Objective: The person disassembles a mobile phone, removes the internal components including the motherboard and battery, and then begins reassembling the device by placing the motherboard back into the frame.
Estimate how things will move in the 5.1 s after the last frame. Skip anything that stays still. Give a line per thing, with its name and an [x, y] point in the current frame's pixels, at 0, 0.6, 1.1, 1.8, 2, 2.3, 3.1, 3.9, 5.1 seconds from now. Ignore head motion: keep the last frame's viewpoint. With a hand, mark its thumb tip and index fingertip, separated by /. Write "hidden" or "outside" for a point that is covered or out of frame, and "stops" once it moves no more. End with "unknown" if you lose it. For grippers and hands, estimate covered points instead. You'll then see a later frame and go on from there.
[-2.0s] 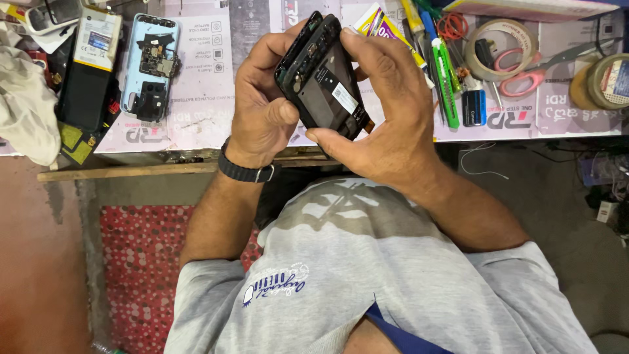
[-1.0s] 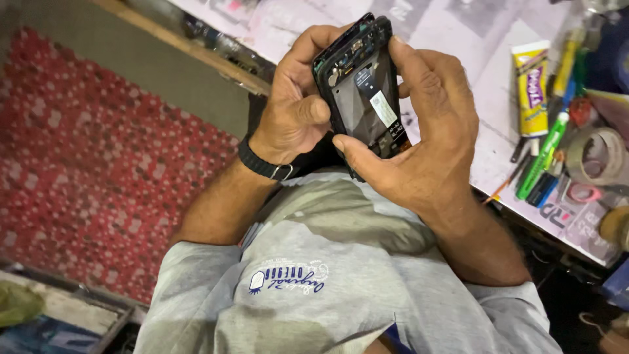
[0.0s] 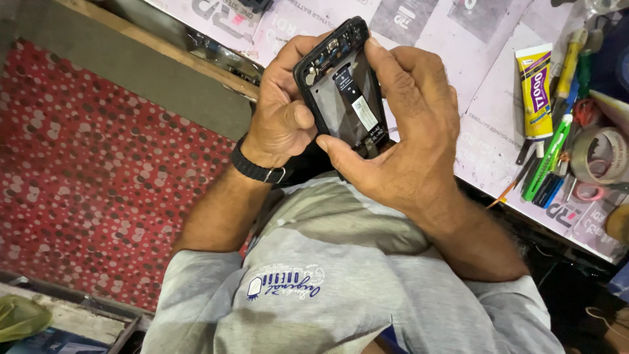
black phone frame with display: [344, 93] [354, 90] [360, 88] [369, 91] [370, 91] [377, 91] [386, 89] [368, 83] [386, 84]
left hand: [300, 115]/[334, 49] [318, 124]/[339, 59] [332, 141]/[346, 69] [345, 157]/[354, 84] [346, 158]/[359, 84] [352, 163]/[363, 89] [381, 143]/[381, 63] [310, 30]/[297, 55] unknown
right hand: [329, 144]/[374, 48] [330, 135]/[388, 46] [337, 139]/[396, 52] [350, 139]/[400, 58] [350, 141]/[400, 59] [352, 142]/[405, 58] [369, 138]/[412, 51] [404, 149]/[462, 72] [402, 125]/[393, 74]

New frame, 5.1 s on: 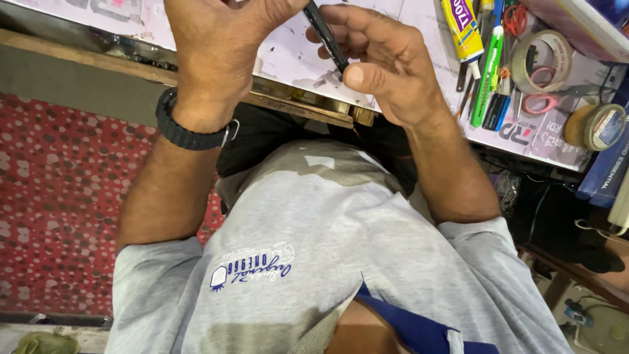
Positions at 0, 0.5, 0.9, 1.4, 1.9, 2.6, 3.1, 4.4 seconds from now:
black phone frame with display: [322, 31] [338, 27] [321, 11] [309, 1] [319, 39] [320, 40] [326, 44] [346, 13]
right hand: [349, 78]/[330, 18] [335, 53]/[334, 0] [348, 52]/[344, 11] [359, 44]/[358, 17] [344, 111]/[388, 73] [307, 74]/[307, 62] [309, 80]/[310, 58] [358, 54]/[387, 24]

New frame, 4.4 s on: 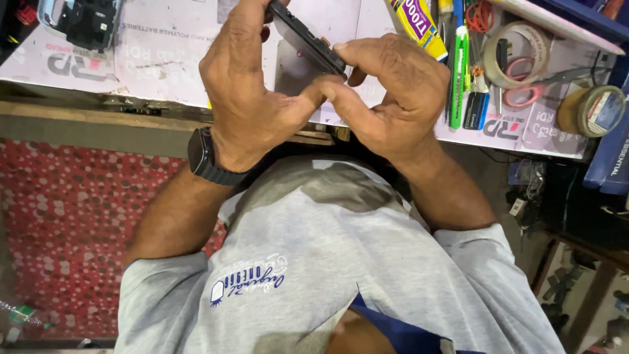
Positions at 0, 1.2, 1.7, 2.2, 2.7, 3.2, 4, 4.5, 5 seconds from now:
black phone frame with display: [305, 44] [302, 42] [307, 65] [311, 62] [303, 45] [309, 20] [322, 60] [318, 52] [324, 57]
left hand: [335, 72]/outside [267, 2]/outside [257, 7]/[245, 39] [275, 22]/[264, 27] [263, 16]/outside [274, 21]/outside [296, 62]/[288, 51] [295, 67]/[296, 48] [312, 62]/[311, 36]
right hand: [325, 77]/[343, 48] [329, 31]/[343, 29] unknown

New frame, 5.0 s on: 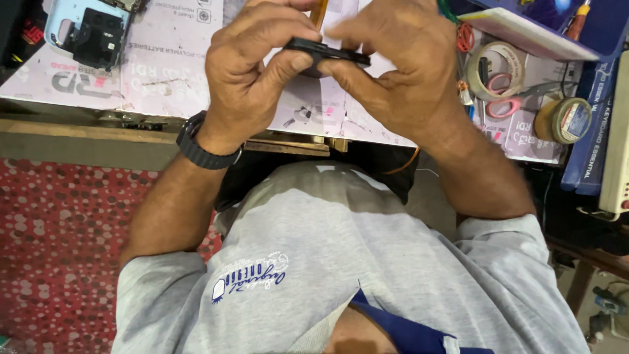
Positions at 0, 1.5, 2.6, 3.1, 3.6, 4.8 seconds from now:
black phone frame with display: [324, 55] [290, 2] outside [312, 9] outside [303, 25]
left hand: [313, 60]/[312, 34] outside outside unknown
right hand: [329, 70]/[344, 38] [317, 32]/[337, 15] outside [344, 23]/[363, 10] [347, 39]/[362, 30] [352, 71]/[355, 39]

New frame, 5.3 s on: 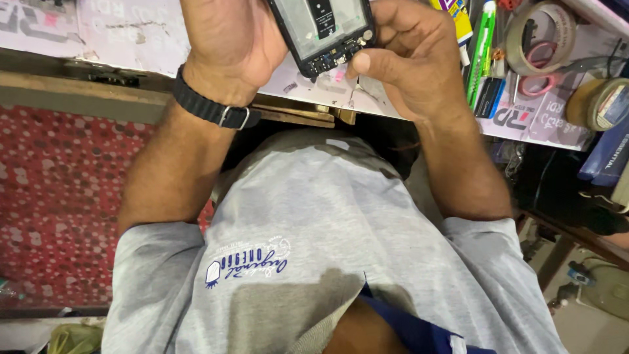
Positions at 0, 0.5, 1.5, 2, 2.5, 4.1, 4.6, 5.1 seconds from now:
black phone frame with display: [318, 18] [324, 25] [325, 27] outside [334, 4] [324, 21] [319, 13] [319, 4]
right hand: [358, 61]/[352, 33] [371, 38]/[357, 34] [364, 50]/[355, 36] [382, 8]/outside outside [425, 58]/[480, 12] outside outside

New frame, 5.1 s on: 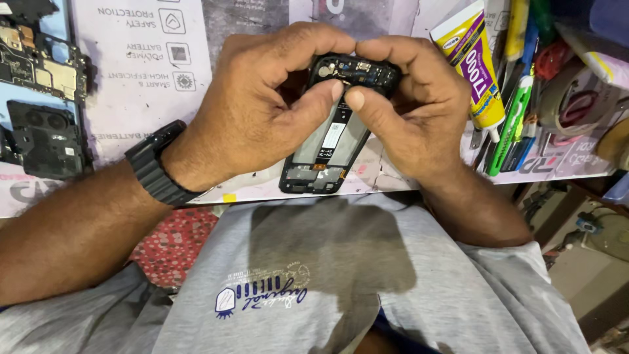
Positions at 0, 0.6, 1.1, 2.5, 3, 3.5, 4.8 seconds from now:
black phone frame with display: [336, 126] [334, 131] [332, 135] [329, 140] stops
left hand: [333, 84]/[346, 43] [337, 83]/[344, 55] [339, 80]/[341, 66] [332, 85]/[335, 74] [332, 86]/[330, 84] [329, 89]/[328, 90] [319, 90]/[324, 66]
right hand: [355, 95]/[370, 52] [355, 89]/[368, 63] [356, 88]/[364, 66] [353, 87]/[359, 74] [352, 88]/[356, 74] [347, 90]/[354, 77] [349, 90]/[349, 67]

